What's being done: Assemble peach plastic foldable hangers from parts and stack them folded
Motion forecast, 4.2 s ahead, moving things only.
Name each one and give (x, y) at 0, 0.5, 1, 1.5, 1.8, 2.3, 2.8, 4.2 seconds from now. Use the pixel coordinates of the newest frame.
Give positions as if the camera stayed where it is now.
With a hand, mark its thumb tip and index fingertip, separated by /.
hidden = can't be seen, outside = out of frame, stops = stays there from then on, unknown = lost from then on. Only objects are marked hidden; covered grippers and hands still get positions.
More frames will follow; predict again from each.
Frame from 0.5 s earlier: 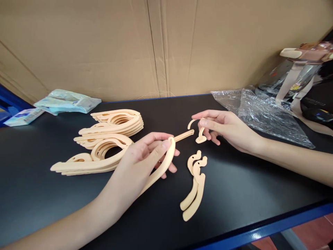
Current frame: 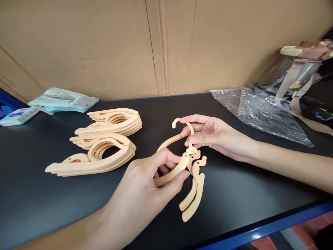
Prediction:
peach plastic hanger hook: (190, 131) (190, 131) (190, 136) (190, 135) (191, 132) (194, 129) (194, 129) (198, 132)
long curved peach hanger arm: (162, 181) (164, 174) (169, 176) (169, 173) (169, 170) (166, 168) (166, 165) (178, 170)
short notched peach hanger piece: (193, 184) (193, 184) (193, 184) (193, 184) (202, 203) (196, 195) stops
short notched peach hanger piece: (200, 188) (200, 188) (200, 188) (200, 188) (211, 208) (213, 210) stops
left hand: (184, 172)/(186, 171) (180, 168)/(179, 168) (180, 170)/(179, 173) (178, 169)/(177, 173) (181, 165)/(180, 164) (180, 163)/(179, 163) (175, 162)/(176, 164) (177, 172)/(181, 173)
right hand: (189, 141)/(180, 122) (191, 143)/(181, 125) (190, 145)/(185, 138) (189, 145)/(193, 141) (182, 167)/(195, 158) (191, 137)/(194, 131) (191, 137)/(191, 129) (192, 147)/(193, 137)

